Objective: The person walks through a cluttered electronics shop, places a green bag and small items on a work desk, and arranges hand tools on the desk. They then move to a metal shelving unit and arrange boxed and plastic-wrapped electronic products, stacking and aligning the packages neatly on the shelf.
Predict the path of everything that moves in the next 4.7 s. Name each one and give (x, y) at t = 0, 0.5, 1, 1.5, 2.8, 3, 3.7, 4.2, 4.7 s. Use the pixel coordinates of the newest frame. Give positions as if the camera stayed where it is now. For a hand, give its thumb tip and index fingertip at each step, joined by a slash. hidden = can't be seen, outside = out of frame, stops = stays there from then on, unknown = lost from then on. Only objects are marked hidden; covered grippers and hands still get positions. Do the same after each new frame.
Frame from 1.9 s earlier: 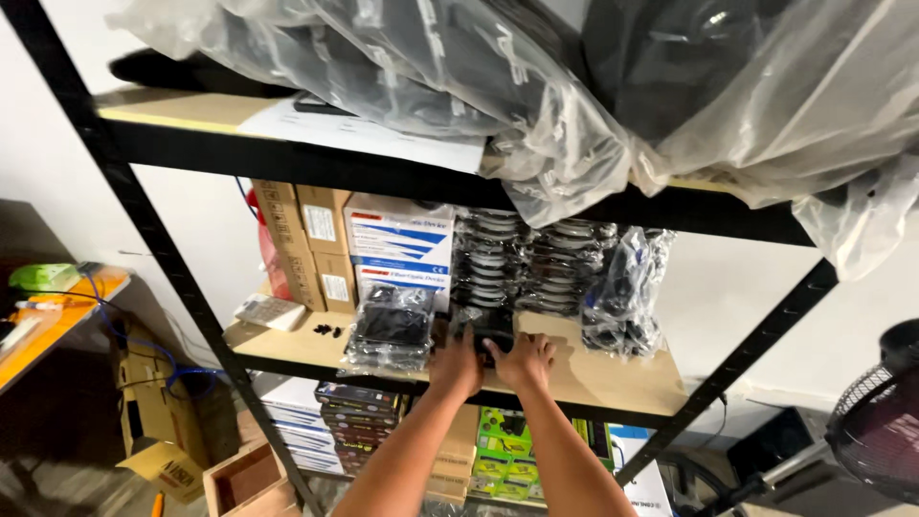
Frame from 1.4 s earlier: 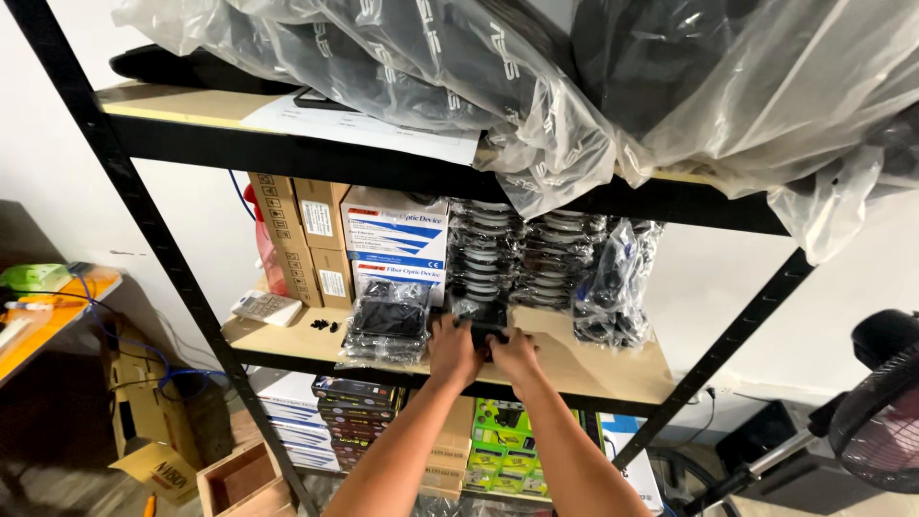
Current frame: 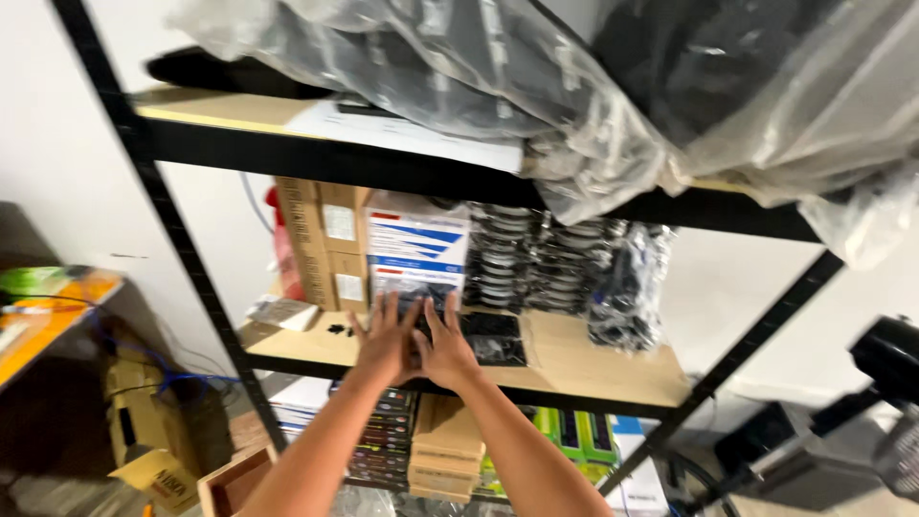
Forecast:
flat black plastic-wrapped packet: (491, 339) (496, 341) (533, 339) (424, 315) (405, 306) stops
bagged black cable: hidden hidden hidden hidden (604, 311) (602, 308) (515, 334) (464, 328) (450, 338)
left hand: (428, 373)/(417, 298) (493, 359)/(475, 326) (537, 367)/(528, 325) (426, 333)/(430, 306) (540, 332)/(551, 324) (554, 321)/(564, 300) (493, 352)/(501, 315) (464, 359)/(455, 341) (456, 377)/(447, 361)
right hand: (419, 336)/(434, 303) (498, 353)/(538, 339) (547, 335)/(563, 325) (443, 320)/(475, 299) (591, 287)/(628, 282) (605, 287)/(617, 279) (519, 331)/(519, 315) (473, 355)/(465, 340) (466, 350)/(451, 348)

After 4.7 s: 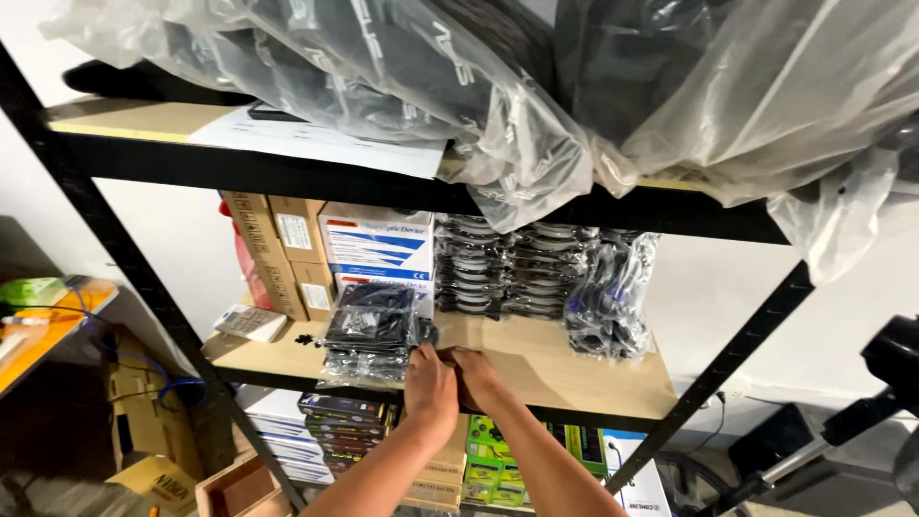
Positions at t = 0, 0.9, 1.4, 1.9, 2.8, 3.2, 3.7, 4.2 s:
bagged black cable: hidden (601, 289) (470, 333) (449, 335) stops
bagged black cable: hidden hidden hidden hidden (518, 337) (473, 346) (469, 359) (472, 351)
left hand: (438, 384)/(429, 367) (576, 328)/(580, 304) (481, 353)/(477, 329) (458, 397)/(450, 341) (447, 376)/(457, 348) (443, 369)/(454, 336) (441, 424)/(451, 338) (443, 420)/(465, 334)
right hand: (451, 355)/(436, 353) (617, 296)/(631, 278) (482, 353)/(493, 323) (470, 335)/(469, 322) (502, 361)/(527, 339) (461, 350)/(476, 316) (474, 327)/(475, 319) (614, 301)/(637, 287)

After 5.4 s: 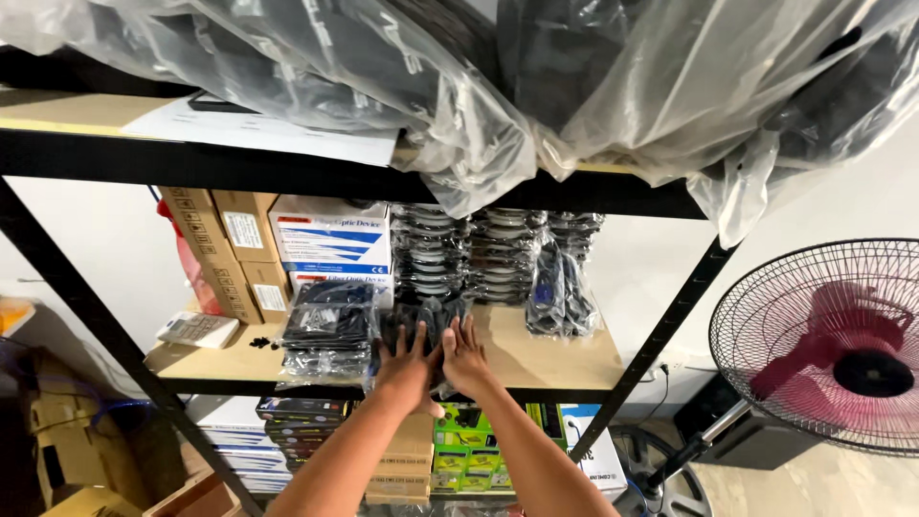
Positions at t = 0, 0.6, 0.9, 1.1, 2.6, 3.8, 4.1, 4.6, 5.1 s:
bagged black cable: (454, 327) (461, 345) stops
bagged black cable: (547, 287) (545, 274) (548, 278) (545, 285) (388, 323) (380, 333) (380, 333) (380, 333) hidden
bagged black cable: hidden hidden hidden hidden (563, 281) (419, 322) (418, 320) stops
bagged black cable: hidden hidden hidden hidden hidden (554, 291) (547, 288) (539, 299) (454, 321)
left hand: (438, 420)/(447, 332) (452, 414)/(448, 332) (457, 370)/(437, 327) (435, 331)/(427, 317) (401, 370)/(394, 354) (454, 392)/(429, 334) (457, 390)/(431, 333) (453, 394)/(426, 332) (452, 402)/(436, 319)
right hand: (445, 333)/(458, 316) (527, 295)/(564, 282) (527, 294)/(561, 290) (523, 301)/(546, 311) (565, 299)/(576, 293) (505, 308)/(508, 304) (515, 313)/(544, 284) (524, 323)/(554, 302) (459, 330)/(460, 318)

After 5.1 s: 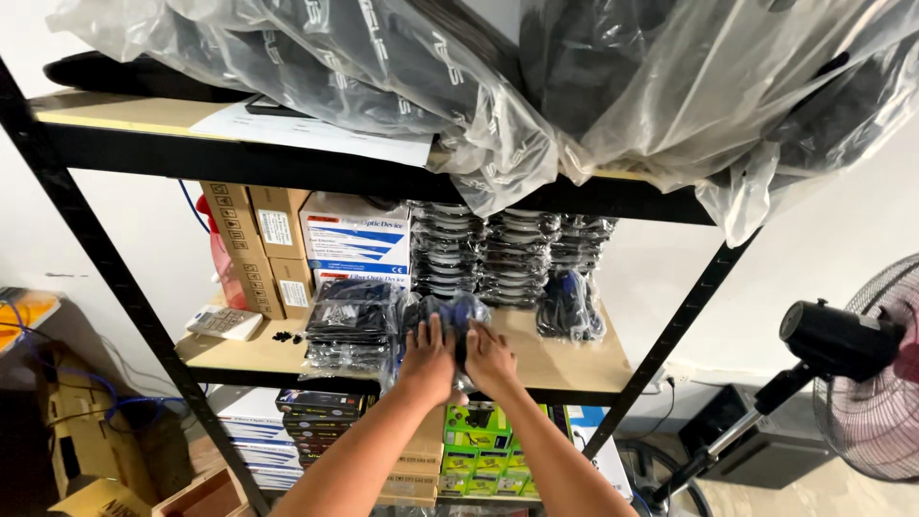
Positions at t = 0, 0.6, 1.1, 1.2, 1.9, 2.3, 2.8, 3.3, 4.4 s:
bagged black cable: (570, 297) (570, 296) (571, 300) (577, 297) (455, 322) (474, 330) stops
bagged black cable: hidden hidden hidden hidden (584, 316) (571, 301) (572, 310) (428, 309) (413, 312)
left hand: (463, 404)/(449, 323) (475, 409)/(463, 328) (472, 405)/(462, 324) (473, 406)/(463, 324) (446, 396)/(436, 314) (465, 386)/(443, 338) (458, 393)/(440, 339) (427, 362)/(420, 317) (452, 396)/(444, 332)
right hand: (471, 334)/(472, 323) (557, 305)/(588, 287) (571, 319)/(586, 321) (571, 323)/(583, 320) (445, 342)/(443, 334) (560, 313)/(570, 289) (557, 329)/(577, 319) (436, 336)/(435, 327) (535, 336)/(560, 322)

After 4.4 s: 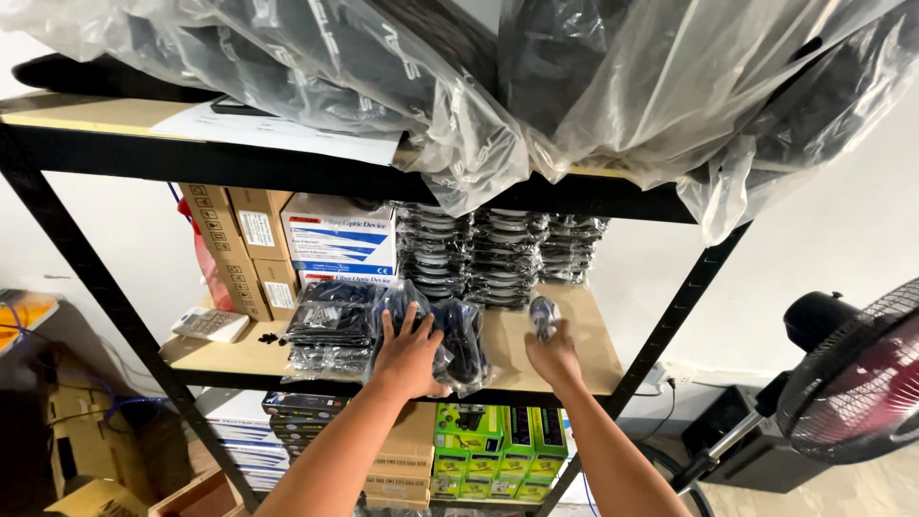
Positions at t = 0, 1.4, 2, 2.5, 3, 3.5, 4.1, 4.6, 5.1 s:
bagged black cable: (544, 319) (441, 320) (438, 315) (446, 323) (447, 323) (450, 322) (456, 320) (457, 320) (454, 329)
left hand: (443, 399)/(435, 334) (454, 407)/(440, 316) (457, 398)/(430, 311) (461, 398)/(441, 315) (459, 395)/(443, 316) (454, 365)/(453, 316) (454, 382)/(465, 327) (454, 363)/(461, 319) (460, 392)/(445, 321)
right hand: (529, 337)/(554, 323) (445, 326)/(446, 311) (435, 316)/(437, 298) (450, 326)/(447, 316) (444, 336)/(442, 315) (459, 337)/(455, 315) (483, 349)/(475, 330) (476, 351)/(472, 331) (494, 317)/(485, 310)

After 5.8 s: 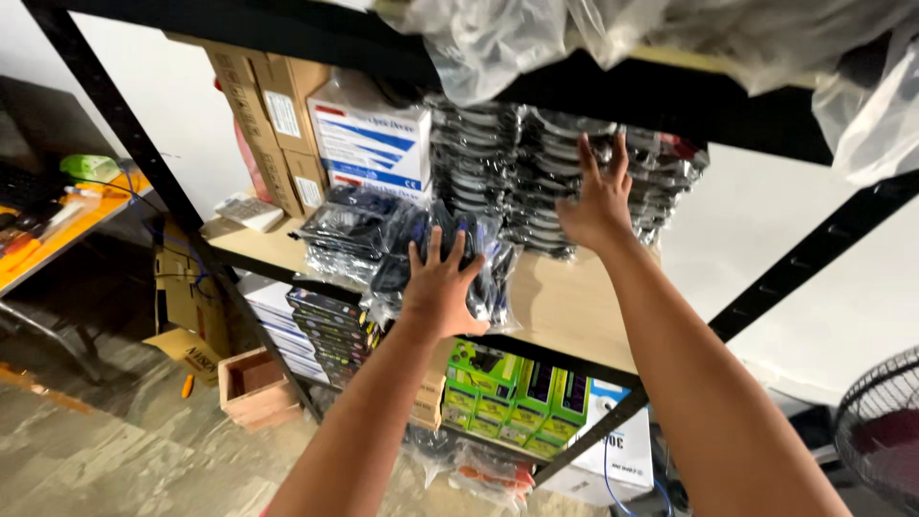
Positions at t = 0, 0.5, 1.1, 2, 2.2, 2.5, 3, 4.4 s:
left hand: (480, 332)/(480, 256) (492, 337)/(489, 257) (502, 341)/(499, 259) (504, 134)/(501, 77) (507, 109)/(501, 64) (504, 119)/(506, 73) (536, 153)/(531, 145) (507, 97)/(495, 49)
right hand: (558, 203)/(586, 131) (526, 141)/(580, 95) (524, 69)/(556, 39) (590, 150)/(590, 125) (588, 145)/(593, 129) (586, 153)/(591, 138) (586, 167)/(590, 157) (582, 179)/(596, 175)

